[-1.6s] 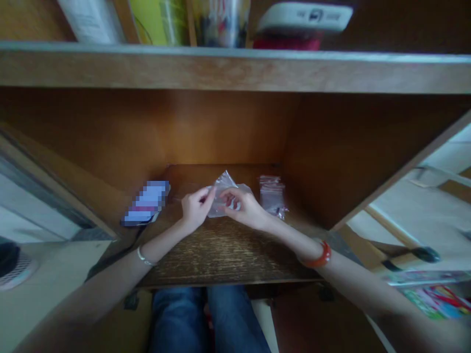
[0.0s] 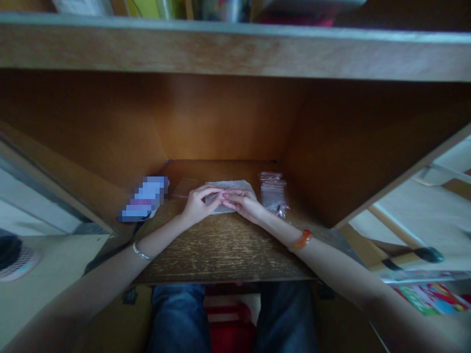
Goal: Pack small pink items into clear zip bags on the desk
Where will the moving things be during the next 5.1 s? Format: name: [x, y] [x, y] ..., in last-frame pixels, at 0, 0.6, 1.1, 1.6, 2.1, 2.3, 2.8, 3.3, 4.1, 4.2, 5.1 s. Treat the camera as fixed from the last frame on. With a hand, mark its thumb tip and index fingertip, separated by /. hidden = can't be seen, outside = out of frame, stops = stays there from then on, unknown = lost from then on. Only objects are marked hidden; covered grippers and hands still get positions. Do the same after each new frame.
clear zip bag with red seal: [224, 197] [224, 195] [226, 193] [226, 193] [224, 195] [225, 196] [223, 192] [225, 194] [225, 194] [224, 193] [213, 191]
left hand: [222, 197]/[226, 193] [219, 194]/[220, 199] [226, 200]/[223, 203] [225, 202]/[225, 203] [221, 197]/[222, 202] [221, 199]/[221, 202] [214, 191]/[215, 194] [222, 199]/[221, 201] [222, 202]/[227, 182] [222, 203]/[227, 183] [223, 194]/[215, 175]

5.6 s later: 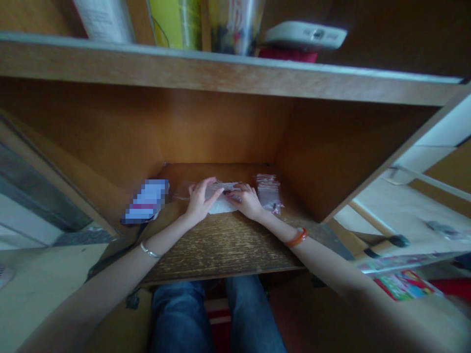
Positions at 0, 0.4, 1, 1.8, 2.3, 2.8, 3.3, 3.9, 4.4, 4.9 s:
left hand: [220, 190]/[216, 180] [228, 200]/[222, 183] stops
right hand: [230, 198]/[227, 196] [230, 190]/[229, 190] [231, 192]/[232, 190] [234, 186]/[230, 183] [234, 190]/[233, 189] [232, 194]/[233, 194] [230, 190]/[228, 187] [234, 193]/[232, 192] [234, 188]/[233, 187] [232, 192]/[229, 182]

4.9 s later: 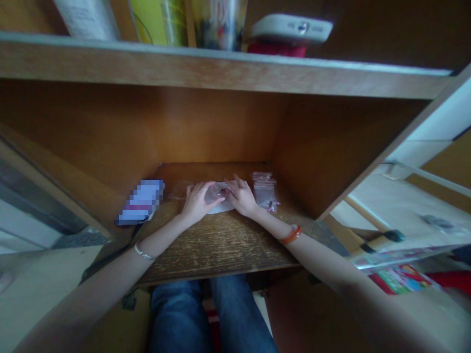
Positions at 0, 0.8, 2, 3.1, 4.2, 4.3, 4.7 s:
right hand: [228, 191]/[224, 180] [227, 196]/[225, 195] [227, 195]/[223, 191] [222, 200]/[220, 195] [221, 200]/[219, 196] [219, 201]/[218, 195] [228, 185]/[226, 184]

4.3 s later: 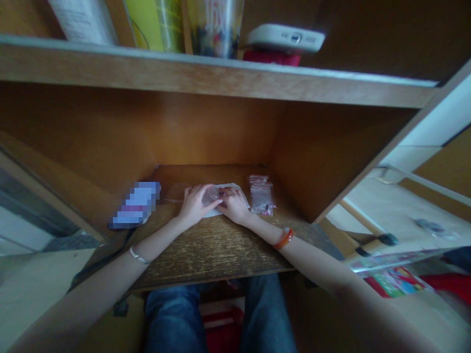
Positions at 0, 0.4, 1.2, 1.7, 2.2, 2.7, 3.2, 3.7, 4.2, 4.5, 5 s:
clear zip bag with red seal: [210, 196] [210, 195] [208, 198] [211, 201] [214, 201] [216, 201] [216, 201] [216, 201] [216, 204] stops
small pink beads: hidden hidden hidden [211, 215] [220, 215] [223, 213] [224, 214] stops
left hand: [219, 201]/[214, 187] [219, 201]/[214, 187] [215, 196]/[208, 190] [209, 187]/[205, 190] [211, 189]/[207, 192] [210, 190]/[207, 193] [212, 191]/[209, 193] [213, 193]/[211, 193] [213, 194]/[211, 194] [214, 196]/[214, 195] [215, 197]/[216, 196]
right hand: [216, 204]/[215, 198] [225, 188]/[223, 187] [220, 194]/[216, 197] [221, 193]/[220, 190] [224, 191]/[222, 187] [226, 189]/[224, 183] [225, 188]/[223, 190] [224, 189]/[223, 190] [221, 193]/[220, 194] [220, 194]/[219, 195] [218, 195]/[217, 197]

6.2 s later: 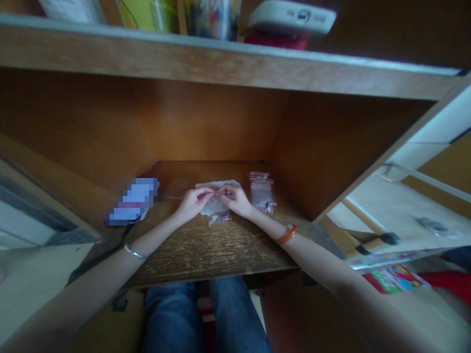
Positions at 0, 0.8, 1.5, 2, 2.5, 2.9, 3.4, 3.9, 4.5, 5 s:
clear zip bag with red seal: [218, 207] [222, 213] [220, 209] [221, 207] [222, 205] [223, 205] [228, 211] [262, 202] stops
small pink beads: [226, 218] [231, 223] [228, 218] [229, 217] [228, 216] [228, 216] [234, 223] [266, 214] stops
left hand: [213, 194]/[217, 195] [215, 199]/[219, 195] [214, 195]/[217, 193] [214, 195]/[218, 190] [217, 195]/[220, 192] [216, 195]/[222, 191] [221, 200]/[224, 194] [255, 211]/[251, 192] [193, 191]/[186, 186] [178, 190]/[180, 187]
right hand: [217, 194]/[216, 197] [219, 199]/[220, 204] [217, 197]/[212, 198] [216, 195]/[211, 197] [222, 188]/[218, 198] [221, 189]/[218, 198] [227, 198]/[225, 198] [266, 193]/[262, 192] [220, 217]/[213, 213] [204, 206]/[204, 208]

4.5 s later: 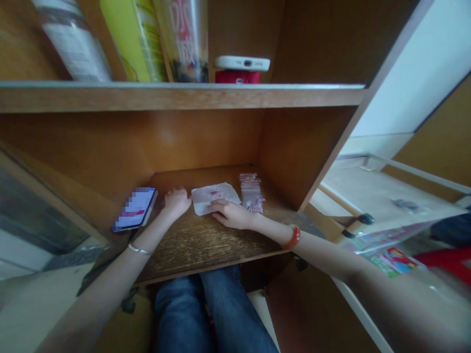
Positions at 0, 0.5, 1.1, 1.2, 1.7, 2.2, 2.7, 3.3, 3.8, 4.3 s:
clear zip bag with red seal: [171, 193] [170, 192] [193, 187] [198, 186] [202, 195] [207, 189] [203, 197] [203, 191] [204, 193] [203, 197]
left hand: [189, 195]/[182, 192] [176, 196]/[177, 193] [192, 189]/[188, 185] [192, 188]/[190, 185] [200, 196]/[201, 189] [199, 195]/[202, 195] [198, 196]/[200, 202] [197, 193]/[198, 197] [202, 196]/[202, 197] [201, 203]/[205, 185]
right hand: [215, 215]/[208, 212] [200, 207]/[200, 209] [198, 201]/[200, 197] [200, 200]/[199, 197] [203, 192]/[202, 193] [202, 191]/[204, 195] [200, 193]/[201, 199] [205, 191]/[208, 193] [203, 196]/[199, 192] [203, 199]/[198, 191]

